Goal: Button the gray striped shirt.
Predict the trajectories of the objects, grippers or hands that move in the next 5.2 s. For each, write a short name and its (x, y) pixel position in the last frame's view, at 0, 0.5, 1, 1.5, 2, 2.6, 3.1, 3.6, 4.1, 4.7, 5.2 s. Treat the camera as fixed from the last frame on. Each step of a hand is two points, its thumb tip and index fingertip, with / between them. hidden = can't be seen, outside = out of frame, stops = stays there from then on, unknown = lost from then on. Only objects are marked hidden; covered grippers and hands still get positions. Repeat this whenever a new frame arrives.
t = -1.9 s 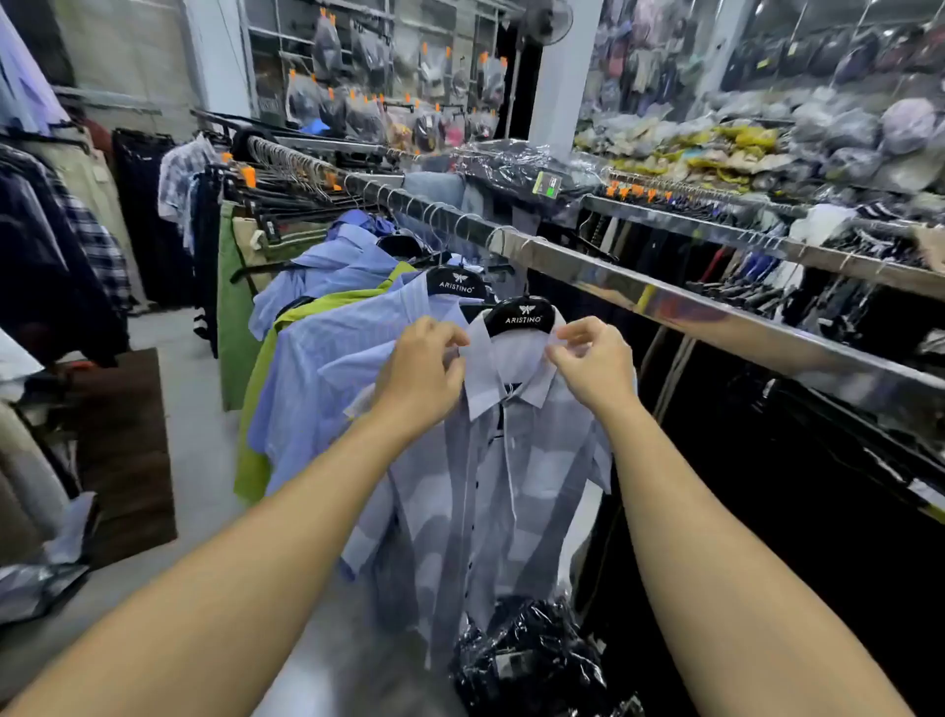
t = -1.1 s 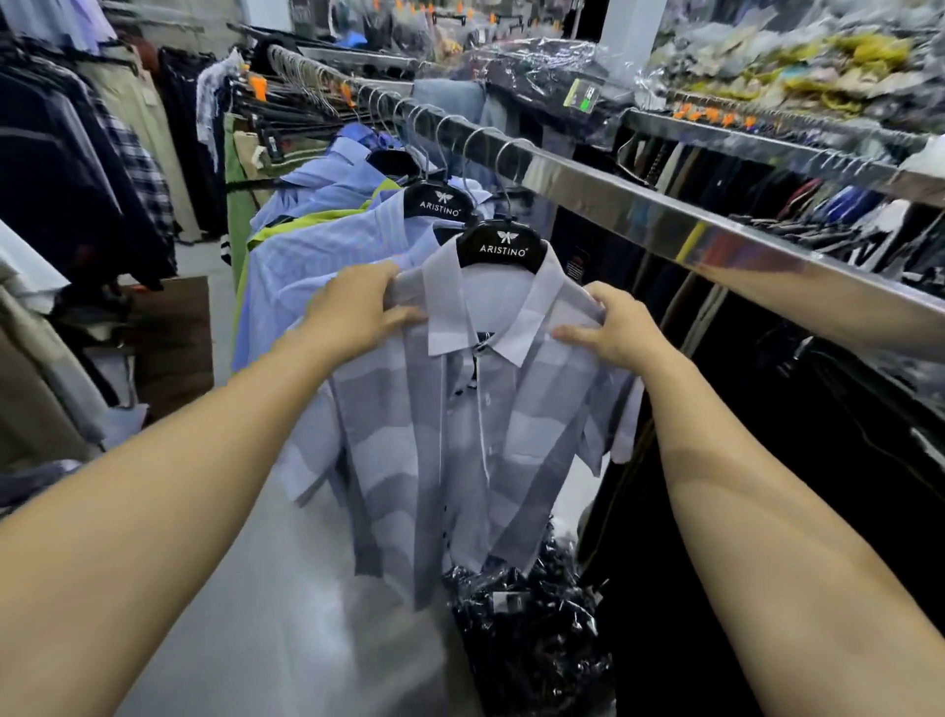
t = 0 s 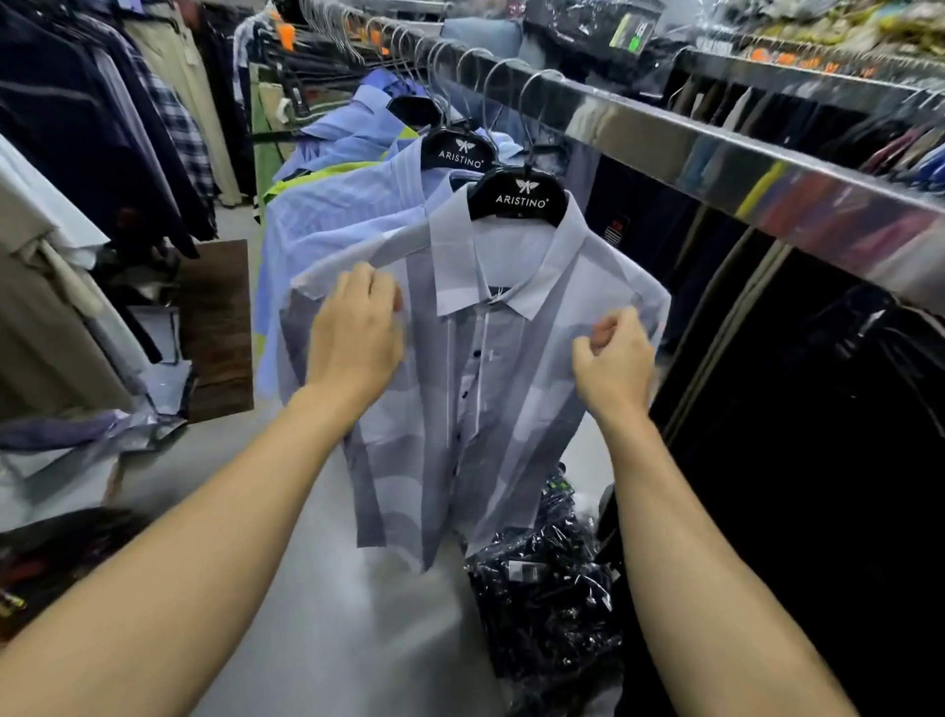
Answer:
gray striped shirt on hanger: (470, 370) (479, 342) (489, 336) (496, 336) (483, 342) (481, 341) (486, 347) (486, 351) (492, 366) (501, 374) (491, 370)
left hand: (372, 317)/(383, 306) (460, 361)/(468, 334) (486, 334)/(489, 337) (491, 361)/(490, 365) (482, 374)/(483, 375) (486, 364)/(488, 376) (492, 370)/(492, 384) (492, 371)/(489, 382) (467, 410)/(476, 402) (484, 428)/(488, 427) (475, 432)/(483, 434)
right hand: (586, 341)/(595, 332) (496, 349)/(504, 343) (508, 370)/(505, 363) (514, 378)/(510, 373) (495, 383)/(486, 380) (491, 376)/(485, 377) (496, 395)/(491, 392) (499, 383)/(495, 383) (497, 435)/(495, 421) (503, 438)/(504, 444) (485, 441)/(481, 439)

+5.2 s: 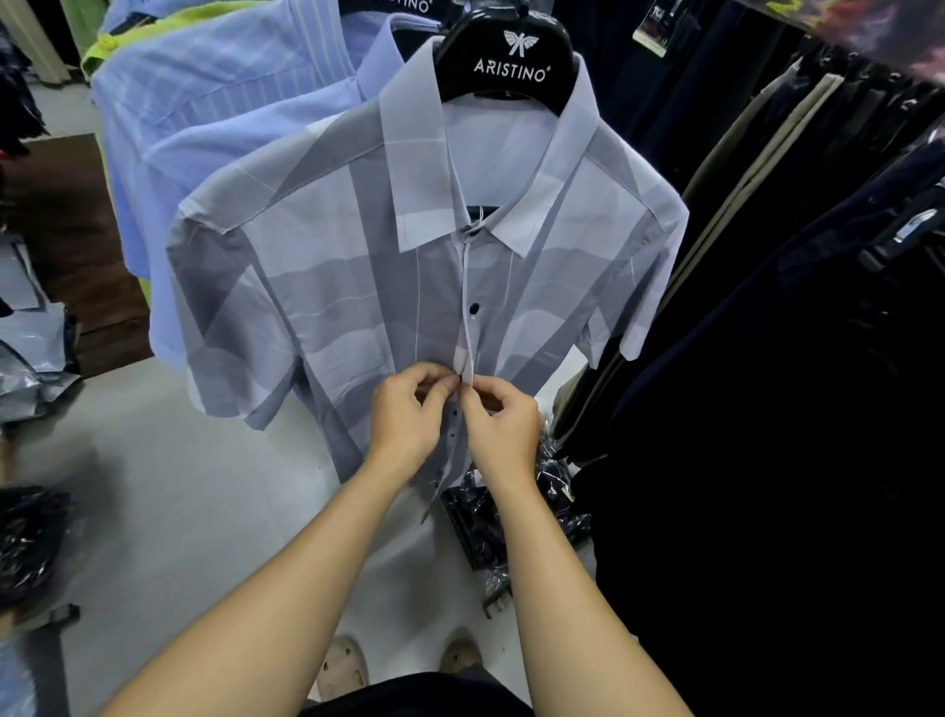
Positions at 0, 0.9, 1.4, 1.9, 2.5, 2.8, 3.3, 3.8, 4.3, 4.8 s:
gray striped shirt on hanger: (461, 303) (461, 306) (465, 308) (467, 315) (469, 322) (469, 323) (464, 320) stops
left hand: (450, 378)/(460, 379) (455, 376)/(464, 387) (458, 374)/(460, 375) (469, 387)/(465, 389) (444, 435)/(441, 425) (444, 437)/(442, 429) (441, 433)/(444, 426) (456, 430)/(448, 428) stops
right hand: (463, 387)/(457, 383) (460, 391)/(463, 391) (466, 389)/(469, 389) (465, 412)/(466, 403) (475, 442)/(473, 432) (464, 445)/(464, 436) (458, 450)/(451, 432) (455, 436)/(458, 430) stops

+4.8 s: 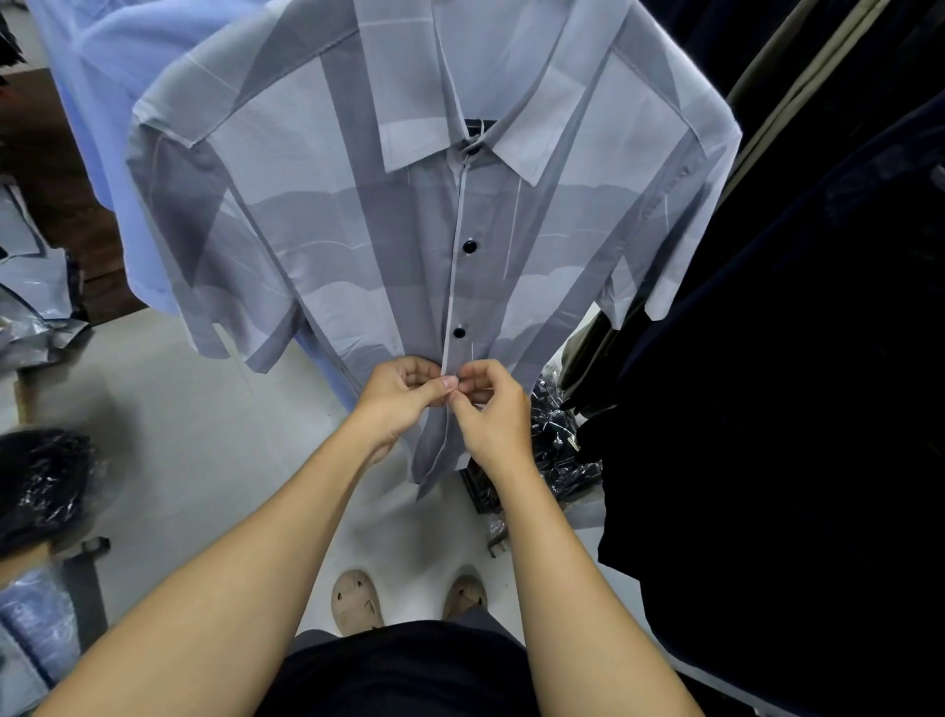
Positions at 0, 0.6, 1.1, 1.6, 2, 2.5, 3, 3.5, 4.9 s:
left hand: (454, 380)/(446, 380) (457, 390)/(446, 390) (446, 389)/(447, 389) (434, 377)/(438, 376) (435, 377)/(441, 374) (443, 391)/(441, 379) (433, 382)/(427, 379) (433, 400)/(426, 395) (441, 398)/(431, 406)
right hand: (451, 385)/(458, 377) (453, 394)/(466, 379) (443, 403)/(463, 379) (446, 399)/(455, 379) (450, 394)/(456, 373) (459, 394)/(457, 375) (441, 397)/(440, 385) (443, 400)/(435, 395) (429, 413)/(427, 412)

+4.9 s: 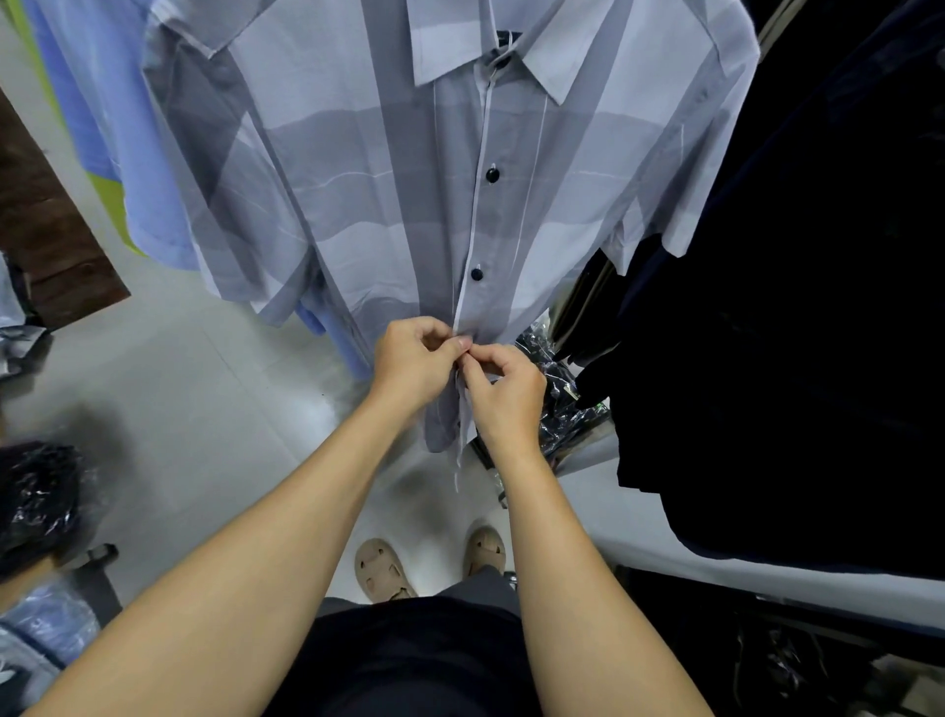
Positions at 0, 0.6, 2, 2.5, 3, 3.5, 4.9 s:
gray striped shirt on hanger: (478, 197) (479, 203) (469, 248) (484, 245) (483, 255) (476, 243) (472, 244)
left hand: (475, 337)/(467, 346) (479, 336)/(469, 340) (473, 435)/(464, 415) (458, 438)/(452, 429) (493, 457)/(483, 450) (469, 468)/(485, 429) (474, 415)/(482, 412)
right hand: (463, 355)/(459, 354) (459, 393)/(469, 369) (482, 432)/(469, 428) (505, 426)/(505, 421) (497, 447)/(496, 446) (499, 397)/(504, 390) (493, 416)/(484, 406)

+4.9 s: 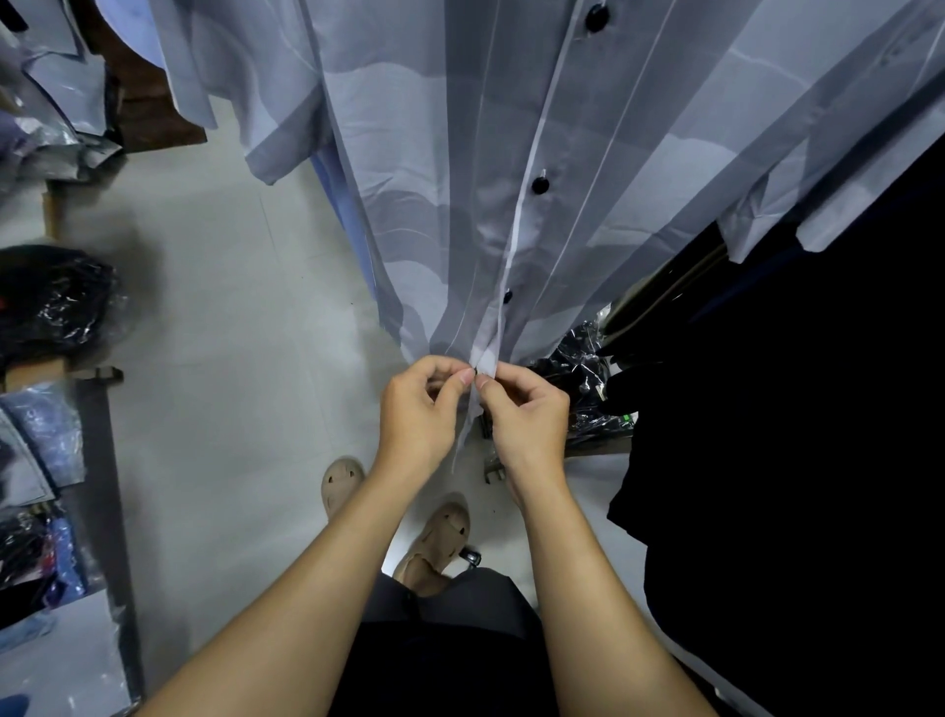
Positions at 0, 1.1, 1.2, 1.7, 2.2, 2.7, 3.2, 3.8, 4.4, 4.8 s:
gray striped shirt on hanger: (534, 155) (532, 156) (532, 155) (528, 162) (535, 185) (540, 204) (526, 187) (522, 171) (526, 162) (529, 163)
left hand: (462, 373)/(471, 373) (478, 362)/(472, 365) (473, 360)/(470, 362) (473, 370)/(465, 360) (452, 378)/(453, 364) (452, 424)/(455, 414) (430, 428)/(438, 410) (427, 406)/(437, 404) (459, 405)/(456, 400) (460, 397)/(464, 398)
right hand: (485, 382)/(477, 367) (477, 377)/(488, 357) (479, 378)/(488, 358) (485, 375)/(493, 362) (478, 401)/(481, 391) (482, 430)/(477, 412) (473, 436)/(478, 438) (470, 418)/(487, 403) (471, 408)/(480, 397) (470, 405)/(476, 396)

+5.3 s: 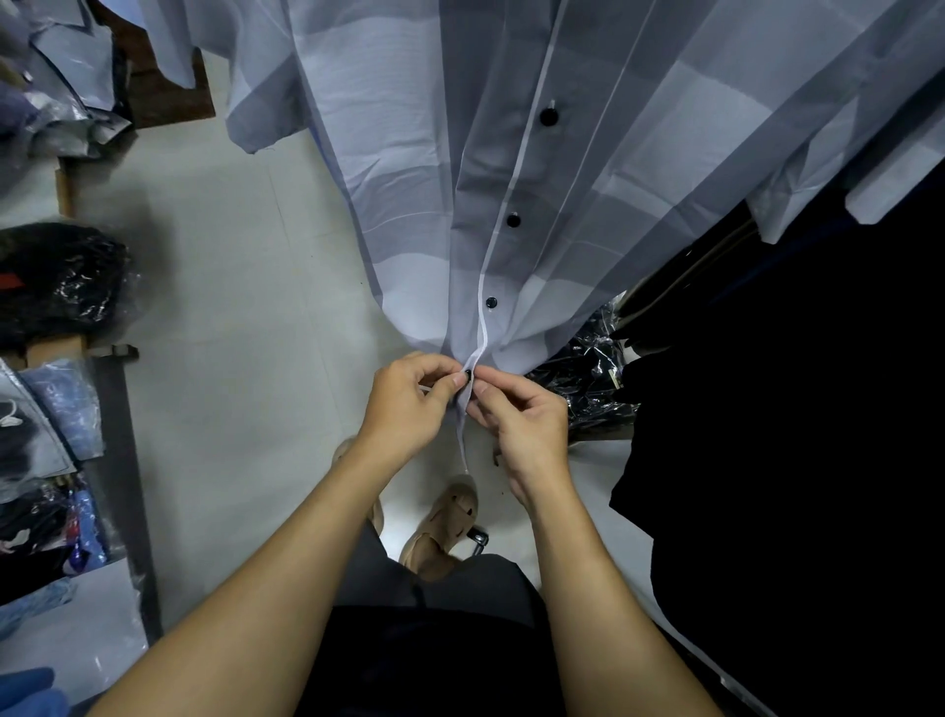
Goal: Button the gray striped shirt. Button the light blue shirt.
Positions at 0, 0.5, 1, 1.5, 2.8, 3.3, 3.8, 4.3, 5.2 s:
gray striped shirt on hanger: (534, 126) (535, 125) (538, 124) (535, 119) outside (571, 140) (746, 618) outside outside
plain light blue shirt on hanger: (333, 200) (333, 200) (333, 200) (333, 200) (333, 200) outside outside outside outside
right hand: (476, 387)/(473, 372) (470, 383)/(476, 365) (467, 375)/(487, 362) (476, 383)/(490, 350) unknown

